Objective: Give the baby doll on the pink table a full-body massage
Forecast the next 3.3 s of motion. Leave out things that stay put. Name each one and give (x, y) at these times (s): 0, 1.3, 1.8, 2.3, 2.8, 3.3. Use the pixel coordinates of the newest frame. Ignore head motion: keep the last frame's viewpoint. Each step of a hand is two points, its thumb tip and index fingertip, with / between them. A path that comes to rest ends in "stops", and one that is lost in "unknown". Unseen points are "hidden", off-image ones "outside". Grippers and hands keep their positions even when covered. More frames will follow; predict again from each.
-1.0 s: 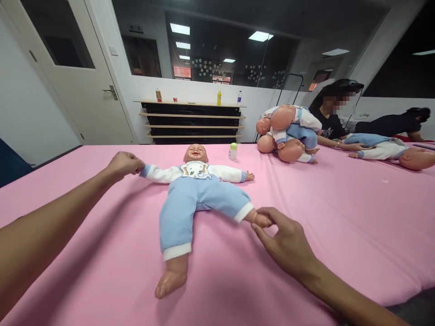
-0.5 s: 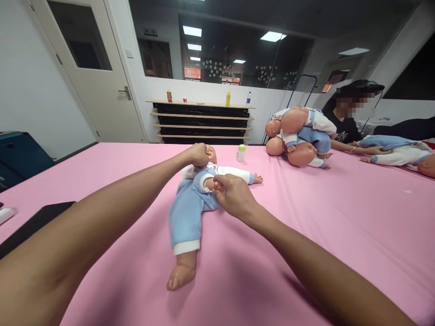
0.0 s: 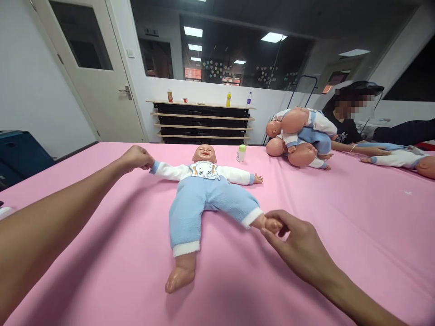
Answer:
right hand: (265, 228)/(264, 220) (252, 205)/(252, 205) (259, 245)/(261, 248) (251, 267)/(256, 269) (240, 270)/(229, 250) (230, 276)/(228, 232)

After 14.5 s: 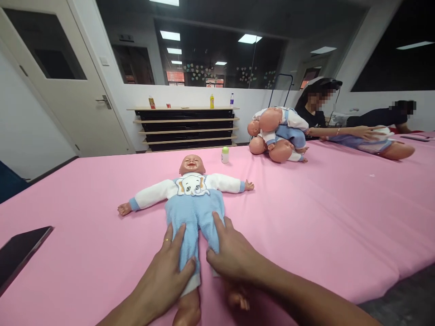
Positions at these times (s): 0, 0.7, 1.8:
right hand: (214, 249)/(217, 211) (204, 241)/(203, 217) (214, 217)/(213, 205)

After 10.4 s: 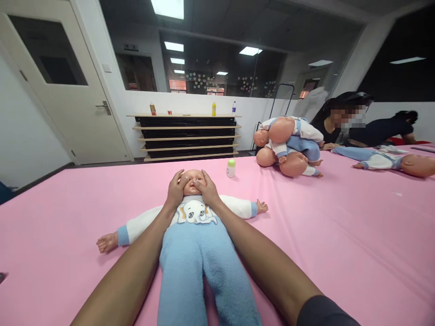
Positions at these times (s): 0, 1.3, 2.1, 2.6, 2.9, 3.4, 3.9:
left hand: (189, 177)/(187, 171) (193, 190)/(187, 171) (193, 191)/(186, 171) (187, 187)/(185, 172) (193, 192)/(185, 171) (187, 184)/(184, 171) (190, 187)/(185, 171)
right hand: (196, 181)/(203, 170) (195, 192)/(202, 169) (198, 189)/(202, 169) (200, 187)/(202, 169) (199, 187)/(202, 169) (201, 183)/(202, 169) (198, 186)/(202, 169)

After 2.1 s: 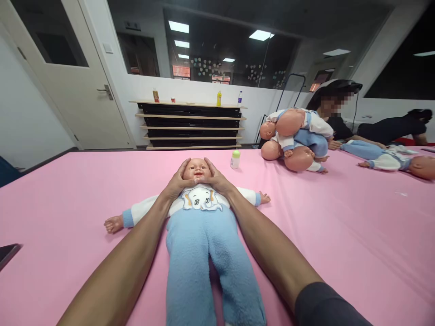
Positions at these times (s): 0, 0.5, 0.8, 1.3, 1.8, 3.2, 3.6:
left hand: (198, 179)/(191, 159) (193, 174)/(190, 160) (199, 180)/(190, 159) (192, 172)/(189, 159) (196, 175)/(190, 159) (196, 174)/(190, 159) (193, 171)/(190, 159)
right hand: (203, 177)/(207, 158) (206, 176)/(207, 158) (204, 175)/(208, 158) (206, 172)/(207, 159) (204, 175)/(208, 158) (203, 176)/(207, 158) (207, 168)/(207, 158)

